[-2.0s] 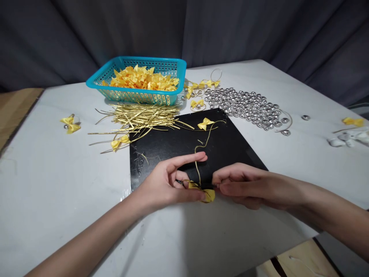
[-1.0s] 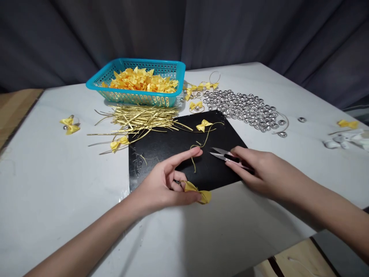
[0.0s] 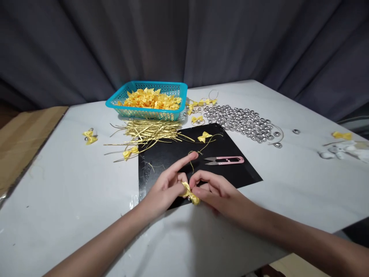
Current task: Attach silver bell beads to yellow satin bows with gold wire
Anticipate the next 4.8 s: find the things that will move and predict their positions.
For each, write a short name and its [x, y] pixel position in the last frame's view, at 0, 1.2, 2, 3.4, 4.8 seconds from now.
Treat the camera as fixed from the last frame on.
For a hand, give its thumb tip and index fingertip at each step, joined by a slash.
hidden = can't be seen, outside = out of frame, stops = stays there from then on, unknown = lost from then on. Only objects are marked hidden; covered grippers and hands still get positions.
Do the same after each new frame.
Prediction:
yellow satin bow with silver bell and gold wire: [191, 194] [197, 175] [197, 173] [193, 170] [194, 170]
pink thread snips: [225, 161] [224, 159] [212, 178] [210, 178] [224, 159]
left hand: [190, 186]/[195, 154] [195, 174]/[194, 173] [195, 173]/[192, 172] [193, 172]/[191, 169] [192, 172]/[191, 175]
right hand: [188, 186]/[192, 192] [226, 160]/[221, 153] [212, 180]/[218, 186] [208, 178]/[219, 191] [223, 163]/[229, 164]

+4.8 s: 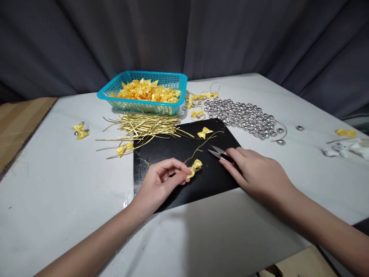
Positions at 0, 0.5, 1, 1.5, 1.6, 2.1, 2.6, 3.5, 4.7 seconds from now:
yellow satin bow with silver bell and gold wire: [194, 169] [193, 171] [188, 182] [196, 166] [196, 166] [199, 168] [192, 168] [194, 168] [200, 172]
pink thread snips: [225, 157] [234, 159] [248, 163] stops
left hand: [191, 172]/[189, 174] [195, 172]/[185, 168] [194, 164]/[190, 171] [186, 165]/[179, 161] [180, 163]/[175, 157] [195, 174]/[196, 174] [188, 166]/[185, 166] [194, 169]/[189, 167] [195, 171]/[196, 183]
right hand: [224, 160]/[230, 162] [200, 173]/[196, 170] [196, 179]/[186, 162] [196, 158]/[199, 161] [198, 158]/[198, 159] [200, 161]/[203, 165] [192, 169]/[191, 168] [191, 166]/[195, 173] [199, 168]/[194, 165]

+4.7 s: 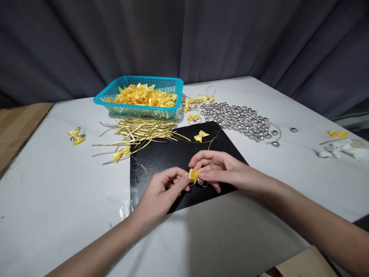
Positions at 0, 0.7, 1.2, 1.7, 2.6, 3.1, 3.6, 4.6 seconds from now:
yellow satin bow with silver bell and gold wire: [196, 176] [189, 170] [188, 169] [189, 168] [191, 162] [191, 163] [184, 168] [190, 162]
left hand: [191, 175]/[192, 187] [188, 170]/[186, 173] [186, 169]/[184, 174] [187, 166]/[183, 173] [188, 169]/[188, 167] [189, 170]/[188, 176] [191, 178]/[189, 180] [190, 184]/[191, 192]
right hand: [194, 172]/[190, 169] [193, 176]/[189, 172] [192, 167]/[194, 181] [191, 161]/[191, 169] [193, 159]/[194, 166] [195, 158]/[195, 163] [185, 173]/[186, 171] [196, 158]/[195, 162]

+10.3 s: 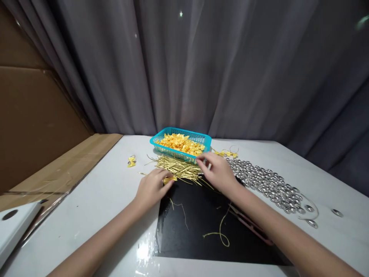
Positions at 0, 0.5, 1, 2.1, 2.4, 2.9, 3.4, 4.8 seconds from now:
yellow satin bow: hidden hidden [183, 191] [186, 189] [186, 195] [190, 205] [192, 209] [191, 206]
left hand: [171, 179]/[170, 180] [153, 174]/[156, 175] [179, 185]/[180, 180] [183, 191]/[183, 196] [185, 195]/[183, 193] [186, 200]/[188, 200] [184, 207]/[185, 210] [178, 205]/[181, 208]

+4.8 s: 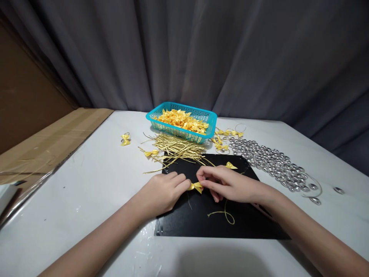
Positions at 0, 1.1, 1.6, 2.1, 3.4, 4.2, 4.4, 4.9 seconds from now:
yellow satin bow: [196, 187] [188, 179] [189, 188] [190, 188] [194, 199] [193, 172] stops
left hand: [182, 186]/[184, 189] [181, 184]/[180, 187] [184, 185]/[184, 188] [183, 184]/[183, 186] [192, 197]/[192, 189] [198, 184]/[195, 188] [194, 181]/[193, 187] [194, 182]/[192, 185]
right hand: [199, 183]/[203, 186] [195, 179]/[186, 168] [194, 183]/[193, 185] [196, 184]/[198, 188] [201, 201]/[205, 199] [192, 184]/[199, 183] stops

